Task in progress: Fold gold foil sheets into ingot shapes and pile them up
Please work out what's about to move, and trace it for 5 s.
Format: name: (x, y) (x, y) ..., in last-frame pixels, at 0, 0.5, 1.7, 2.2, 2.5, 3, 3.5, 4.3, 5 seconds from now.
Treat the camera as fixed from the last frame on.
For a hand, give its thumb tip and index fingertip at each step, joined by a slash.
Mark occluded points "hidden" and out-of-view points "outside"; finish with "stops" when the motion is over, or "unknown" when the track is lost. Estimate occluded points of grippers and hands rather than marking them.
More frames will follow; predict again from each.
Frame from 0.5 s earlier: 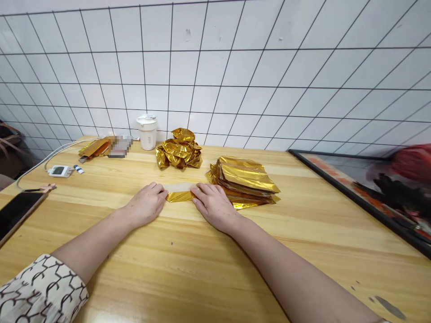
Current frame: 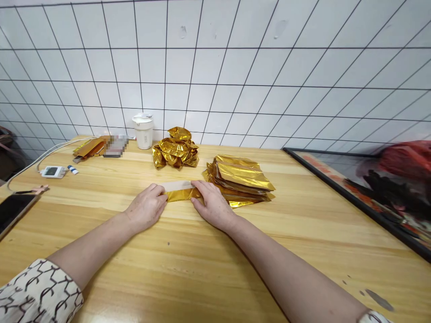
left hand: (165, 200)/(165, 205) (171, 208)/(173, 206) (187, 224)/(186, 198) (187, 224)/(186, 198) (188, 224)/(186, 198) (188, 223)/(188, 197) (188, 223)/(189, 198) (186, 224)/(187, 200) (164, 197)/(171, 189)
right hand: (193, 196)/(187, 184) (204, 199)/(192, 187) (203, 196)/(193, 194) (196, 192)/(190, 192) (193, 189)/(189, 192) (189, 188)/(188, 187) (183, 189)/(189, 183) (187, 183)/(189, 182) (187, 188)/(183, 191)

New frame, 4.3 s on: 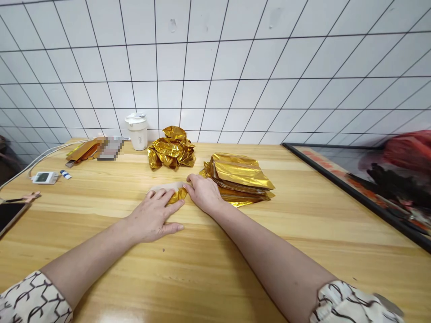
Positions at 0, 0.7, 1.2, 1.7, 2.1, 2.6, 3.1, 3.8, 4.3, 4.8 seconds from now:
left hand: (183, 227)/(184, 202) (159, 199)/(166, 190) (159, 199)/(162, 203) (161, 201)/(163, 202) (161, 200)/(162, 202) (162, 201)/(163, 202) (162, 201)/(165, 204) (159, 199)/(160, 205) (156, 197)/(161, 204) (159, 198)/(160, 203)
right hand: (183, 183)/(185, 183) (183, 188)/(179, 192) (179, 194)/(179, 193) (178, 197)/(179, 192) (179, 198)/(178, 192) (178, 191)/(177, 192) (181, 195)/(176, 196) (178, 198)/(178, 202) (174, 203)/(174, 205) (177, 196)/(176, 197)

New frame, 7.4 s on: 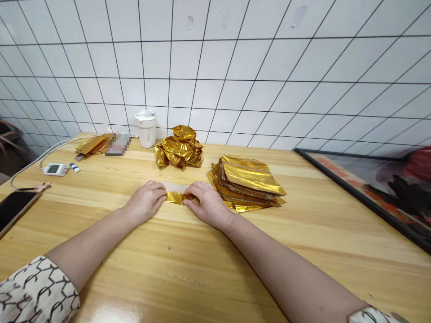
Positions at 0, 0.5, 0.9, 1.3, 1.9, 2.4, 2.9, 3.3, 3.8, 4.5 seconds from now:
left hand: (164, 194)/(169, 197) (165, 195)/(169, 199) (179, 215)/(182, 202) (180, 216)/(183, 201) (181, 216)/(184, 200) (181, 215)/(185, 200) (180, 216)/(184, 202) (180, 215)/(185, 202) (181, 216)/(186, 201) (161, 191)/(171, 184)
right hand: (183, 199)/(182, 196) (183, 200)/(182, 197) (187, 199)/(182, 197) (188, 199)/(183, 197) (188, 199)/(183, 197) (188, 200)/(182, 196) (193, 193)/(186, 193) (199, 190)/(190, 189) (187, 194)/(186, 186) (189, 192)/(186, 188)

